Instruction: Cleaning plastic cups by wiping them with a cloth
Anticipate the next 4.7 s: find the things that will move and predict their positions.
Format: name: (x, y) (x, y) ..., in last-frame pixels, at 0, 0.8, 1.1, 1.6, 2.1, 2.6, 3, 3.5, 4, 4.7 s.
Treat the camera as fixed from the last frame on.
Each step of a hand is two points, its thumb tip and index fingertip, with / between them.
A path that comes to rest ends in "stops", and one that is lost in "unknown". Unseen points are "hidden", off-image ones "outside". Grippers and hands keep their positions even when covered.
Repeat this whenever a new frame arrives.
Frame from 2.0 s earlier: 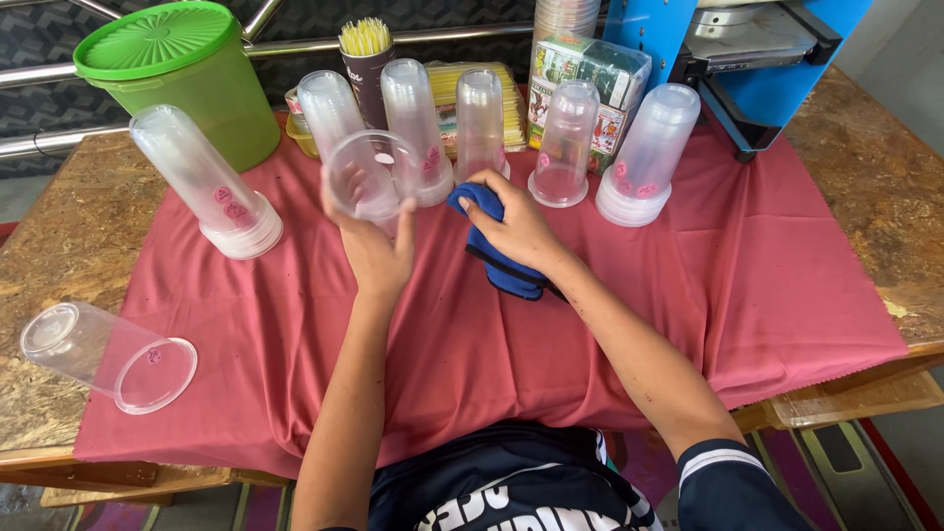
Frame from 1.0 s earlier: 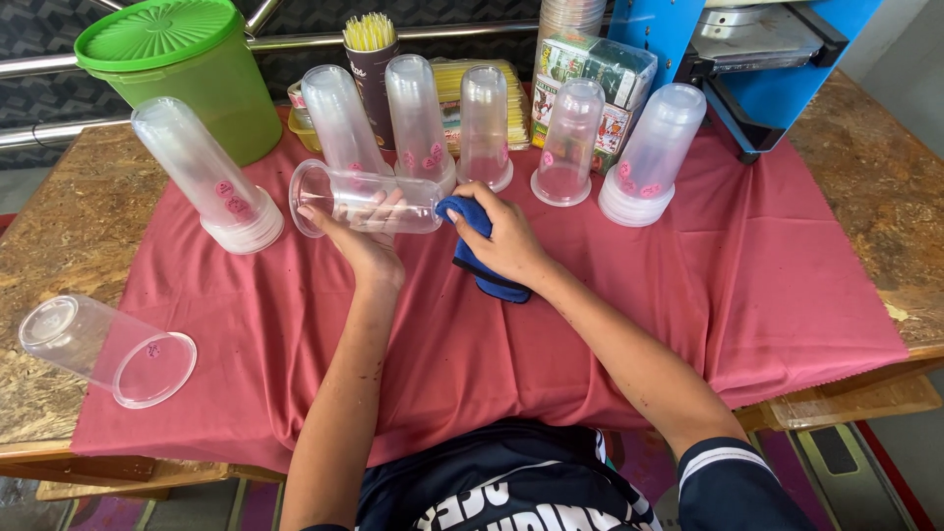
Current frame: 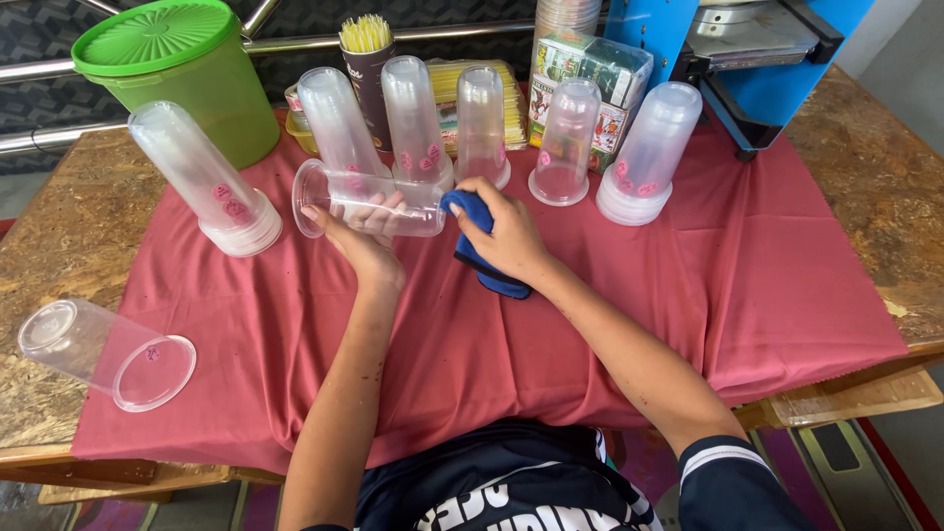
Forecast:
right hand: (456, 210)/(455, 189) (449, 222)/(446, 199) (453, 215)/(451, 194) (461, 202)/(460, 183) (450, 214)/(447, 190) (443, 229)/(433, 208) (446, 229)/(438, 209) (453, 218)/(446, 195) (455, 216)/(449, 193) (449, 222)/(441, 200)

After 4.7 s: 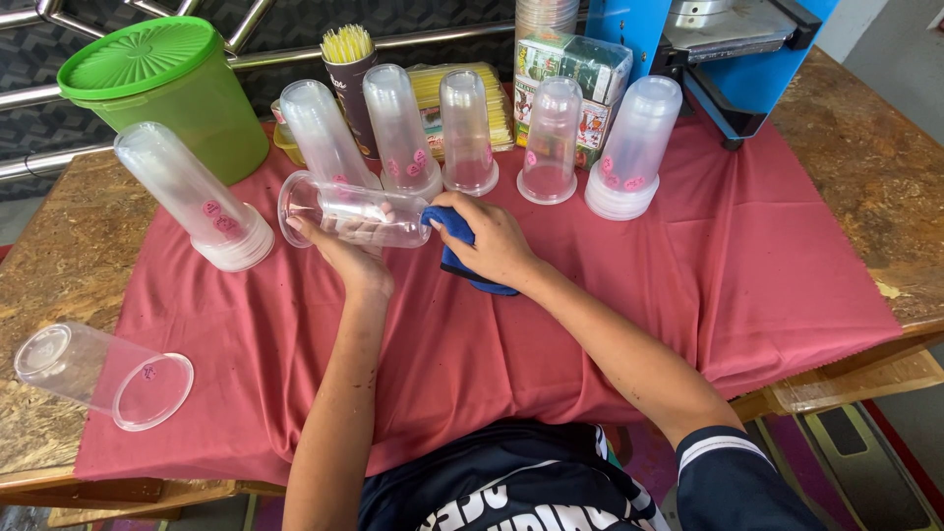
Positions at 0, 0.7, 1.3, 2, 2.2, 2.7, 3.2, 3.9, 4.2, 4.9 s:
clear plastic cup: (354, 212) (354, 211) (358, 199) (477, 133) (476, 131) (483, 129) (476, 136) (488, 124) (480, 134) (478, 137)
blue cloth with black trim: (468, 252) (473, 252) (508, 257) (505, 261) (500, 263) (499, 306) (494, 294) (492, 298) stops
left hand: (287, 209)/(335, 197) (285, 222)/(313, 213) (335, 206)/(292, 198) (474, 244)/(455, 245) (474, 248)/(465, 242) (474, 273)/(472, 251) (468, 252)/(455, 234) (443, 339)/(450, 321) (460, 342)/(469, 327) (457, 354)/(459, 347)
right hand: (438, 225)/(429, 203) (440, 229)/(434, 206) (440, 237)/(437, 193) (484, 164)/(485, 142) (484, 163)/(487, 141) (491, 154)/(488, 140) (483, 164)/(482, 150) (499, 146)/(495, 141) (491, 157)/(485, 149) (490, 158)/(484, 153)

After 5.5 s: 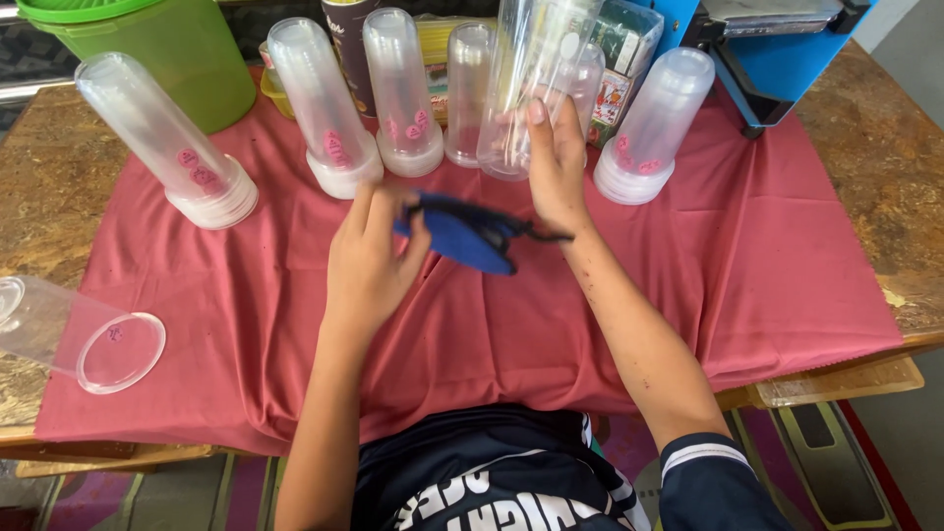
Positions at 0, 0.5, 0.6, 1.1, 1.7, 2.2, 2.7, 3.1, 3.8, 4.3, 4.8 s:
clear plastic cup: (534, 81) (517, 83) (512, 84) (517, 81) (487, 93) (465, 117) (442, 125) (441, 126) (435, 126) (442, 123) (435, 132)
blue cloth with black trim: (466, 233) (449, 276) (449, 276) (468, 229) (473, 239) (466, 243) stops
left hand: (413, 217)/(410, 207) (411, 267)/(397, 246) (419, 248)/(394, 208) (446, 166)/(440, 171) (458, 227)/(446, 202) (465, 218)/(427, 155) (457, 199)/(426, 180) (454, 192)/(424, 178) (452, 190)/(423, 180) (449, 192)/(419, 173) (451, 191)/(421, 183)
right hand: (537, 105)/(524, 90) (521, 110)/(515, 98) (515, 116)/(512, 103) (516, 113)/(513, 99) (507, 119)/(494, 120) (457, 157)/(477, 124) (438, 175)/(455, 136) (446, 170)/(456, 136) (444, 171)/(455, 136) (446, 173)/(459, 141) (445, 176)/(457, 144)

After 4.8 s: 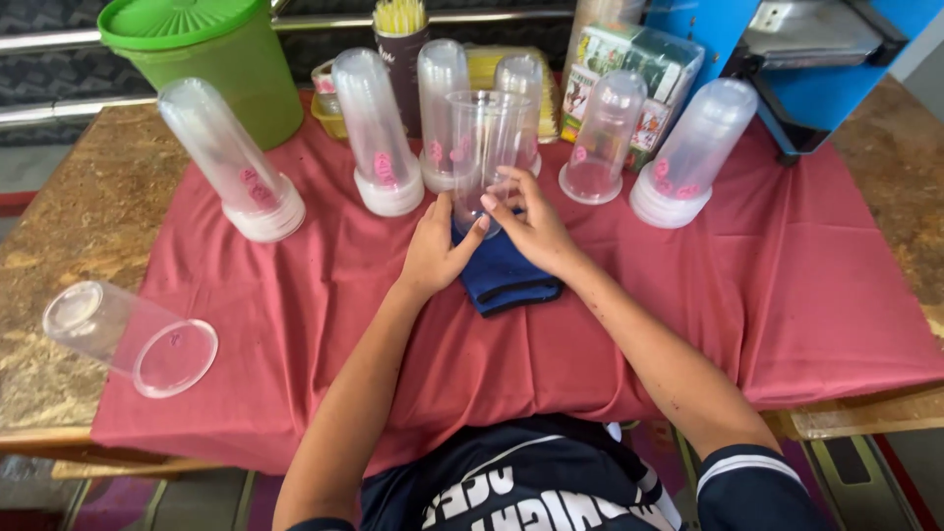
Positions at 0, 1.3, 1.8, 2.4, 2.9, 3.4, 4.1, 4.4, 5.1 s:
clear plastic cup: (482, 159) (461, 160) (460, 158) (450, 165) (466, 151) (449, 156) (459, 158) (501, 161) (490, 164)
left hand: (498, 216)/(467, 208) (482, 215)/(467, 214) (470, 206)/(447, 177) (475, 209)/(444, 180) (478, 211)/(435, 161) (474, 203)/(431, 162) (460, 202)/(424, 158) (467, 205)/(433, 153) (475, 207)/(427, 148)
right hand: (488, 201)/(500, 170) (484, 210)/(490, 159) (481, 215)/(509, 161) (474, 225)/(494, 168) (477, 221)/(498, 167) (467, 229)/(490, 163) (467, 237)/(495, 171) (461, 236)/(487, 187) (459, 241)/(489, 183)

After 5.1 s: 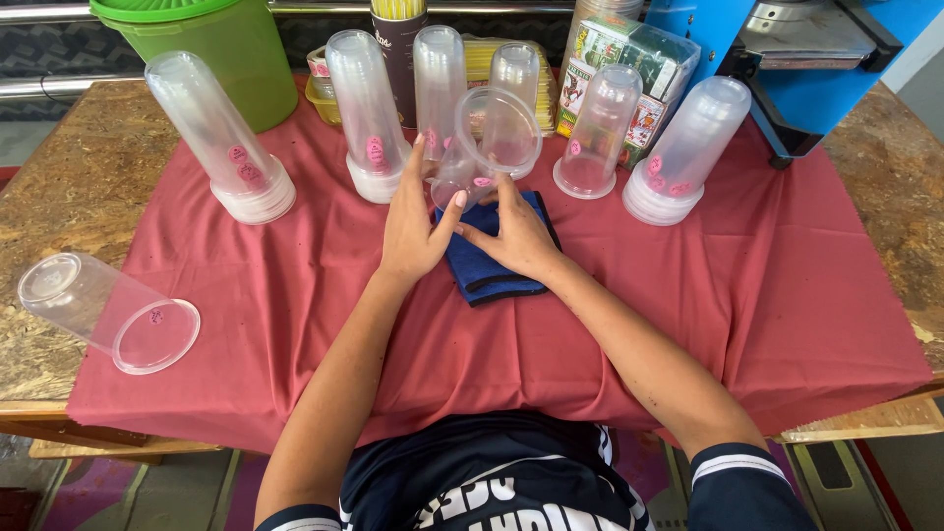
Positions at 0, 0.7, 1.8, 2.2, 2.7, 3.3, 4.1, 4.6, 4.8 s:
clear plastic cup: (484, 150) (449, 148) (427, 104) (377, 87) (108, 61) (172, 69) (210, 113) (213, 123) (215, 126)
left hand: (468, 193)/(421, 131) (442, 179)/(344, 130) (412, 170)/(355, 131) (393, 183)/(346, 131) (175, 126)/(115, 87) (231, 136)/(166, 95) (264, 165)/(203, 122) (261, 174)/(197, 134) (260, 175)/(199, 137)
right hand: (451, 228)/(483, 171) (483, 199)/(497, 147) (465, 206)/(488, 140) (417, 212)/(421, 152) (218, 137)/(210, 91) (251, 214)/(284, 142) (282, 214)/(293, 176) stops

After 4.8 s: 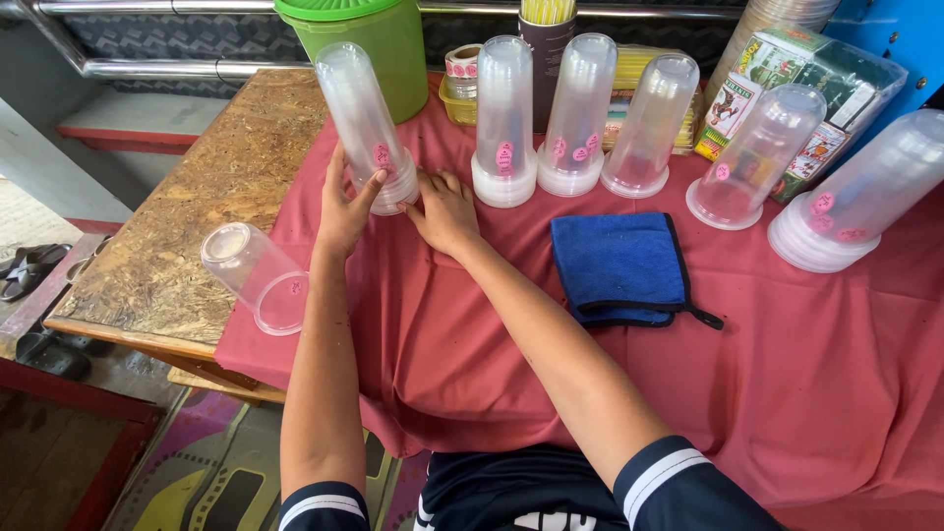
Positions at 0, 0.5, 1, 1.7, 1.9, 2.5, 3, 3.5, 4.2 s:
short stack of clear plastic cups: (652, 125) (652, 125) (652, 125) (652, 125) (652, 125) (686, 135) (677, 146) stops
left hand: (393, 169)/(347, 129) (394, 175)/(350, 135) (389, 183)/(331, 141) (662, 216)/(637, 136) (653, 231)/(648, 168) (628, 228)/(610, 179) (653, 238)/(599, 153) stops
right hand: (403, 206)/(417, 170) (401, 208)/(417, 169) (413, 236)/(419, 189) (658, 184)/(717, 137) (654, 187)/(715, 130) (644, 173)/(709, 145) (662, 171)/(705, 134) (662, 165)/(672, 154) (657, 168)/(669, 160)

